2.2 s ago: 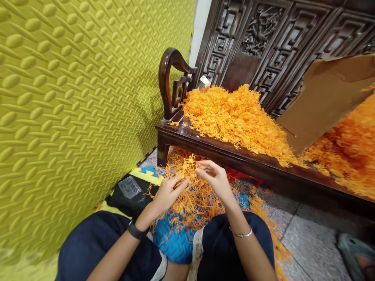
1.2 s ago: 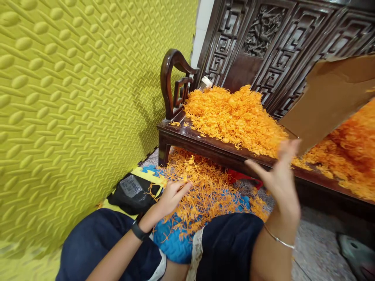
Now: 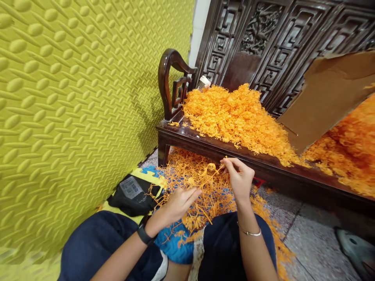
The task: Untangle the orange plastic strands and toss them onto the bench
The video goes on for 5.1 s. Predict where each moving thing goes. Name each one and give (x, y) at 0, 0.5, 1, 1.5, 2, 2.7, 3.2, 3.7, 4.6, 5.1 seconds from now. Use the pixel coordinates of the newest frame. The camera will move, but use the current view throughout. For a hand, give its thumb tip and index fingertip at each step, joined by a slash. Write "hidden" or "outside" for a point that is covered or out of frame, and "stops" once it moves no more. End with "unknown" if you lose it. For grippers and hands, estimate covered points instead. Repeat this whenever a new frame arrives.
orange plastic branched strand: (198, 184) (195, 188) (189, 182) (186, 181) (191, 183) (192, 184) (192, 187) (193, 189) (189, 191) (192, 187)
left hand: (198, 191)/(196, 204) (194, 191)/(191, 204) (190, 182)/(191, 188) (186, 180)/(189, 181) (188, 183)/(193, 181) (192, 183)/(192, 190) (198, 187)/(195, 197) (199, 187)/(195, 196) (195, 183)/(192, 192) (197, 186)/(194, 194)

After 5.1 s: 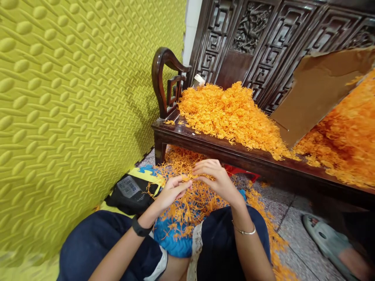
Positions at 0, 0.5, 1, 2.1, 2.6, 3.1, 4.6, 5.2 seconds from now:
orange plastic branched strand: (188, 183) (186, 191) (191, 180) (195, 180) (190, 190) (174, 155) hidden hidden
orange plastic branched strand: hidden hidden hidden hidden hidden hidden (206, 160) (192, 170)
left hand: (193, 181)/(190, 189) (193, 185)/(189, 195) (197, 176)/(193, 186) (198, 178)/(197, 186) (196, 180)/(196, 191) (173, 161)/(175, 165) (178, 176)/(197, 186) (188, 196)/(198, 173)

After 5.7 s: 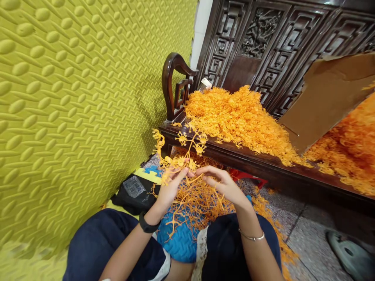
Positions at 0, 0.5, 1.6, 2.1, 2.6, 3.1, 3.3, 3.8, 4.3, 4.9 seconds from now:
orange plastic branched strand: (185, 158) (175, 155) (198, 174) (200, 173) (199, 172) (200, 172) (199, 174) (198, 176) (207, 183) (204, 184)
left hand: (190, 168)/(190, 174) (187, 167)/(189, 173) (208, 182)/(203, 194) (209, 185)/(193, 204) (201, 183)/(186, 200) (198, 181)/(185, 193) (201, 183)/(192, 188) (201, 187)/(200, 189) (211, 193)/(202, 202) (202, 176)/(194, 188)
right hand: (202, 177)/(196, 175) (221, 164)/(217, 163) (226, 166)/(226, 166) (231, 163)/(231, 164) outside (244, 126)/(245, 118) (244, 124)/(247, 115) (209, 171)/(198, 150) (212, 146)/(220, 152) (201, 135)/(212, 140)

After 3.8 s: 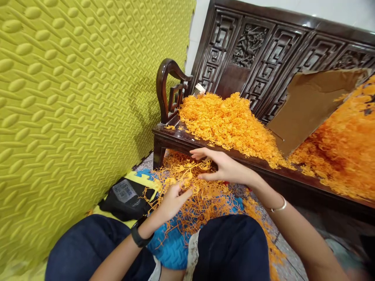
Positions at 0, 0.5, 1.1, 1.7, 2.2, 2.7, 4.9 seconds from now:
orange plastic branched strand: (190, 180) (199, 186) (196, 187) (204, 207) (186, 188) (187, 186) (190, 181)
left hand: (193, 190)/(192, 192) (203, 196)/(194, 205) (194, 179)/(186, 192) (208, 204)/(200, 219) (186, 184)/(181, 199) (187, 188)/(179, 202) (185, 184)/(181, 196)
right hand: (201, 173)/(190, 153) (204, 149)/(212, 155) (194, 139)/(205, 143) (284, 90)/(288, 100) (202, 107)/(210, 104) (158, 160)/(166, 164) (221, 98)/(230, 113)

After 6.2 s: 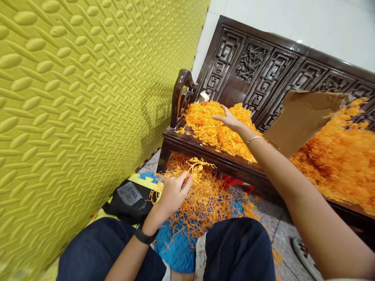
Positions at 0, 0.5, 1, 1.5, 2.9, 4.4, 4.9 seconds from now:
orange plastic branched strand: (195, 170) (196, 171) (200, 180) (208, 183) (212, 205) (214, 196) (203, 194)
left hand: (190, 178)/(187, 187) (189, 178)/(188, 183) (194, 185)/(192, 183) (203, 190)/(200, 194) (207, 197)/(205, 208) (207, 183)/(207, 197) (195, 181)/(187, 195)
right hand: (213, 116)/(221, 105) (207, 130)/(207, 132) (186, 171)/(195, 181) (197, 152)/(213, 159) unknown

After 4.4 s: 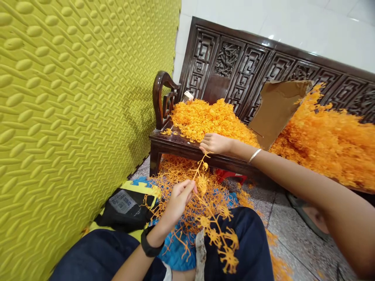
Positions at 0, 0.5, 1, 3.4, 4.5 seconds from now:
orange plastic branched strand: (202, 190) (187, 189) (159, 169) (173, 165) (176, 163)
left hand: (193, 178)/(194, 192) (178, 178)/(174, 193) (150, 163)/(149, 176) (170, 175)/(173, 183) (171, 171)/(175, 179)
right hand: (197, 149)/(205, 152) (234, 101)/(238, 108) (184, 118)/(189, 120) unknown

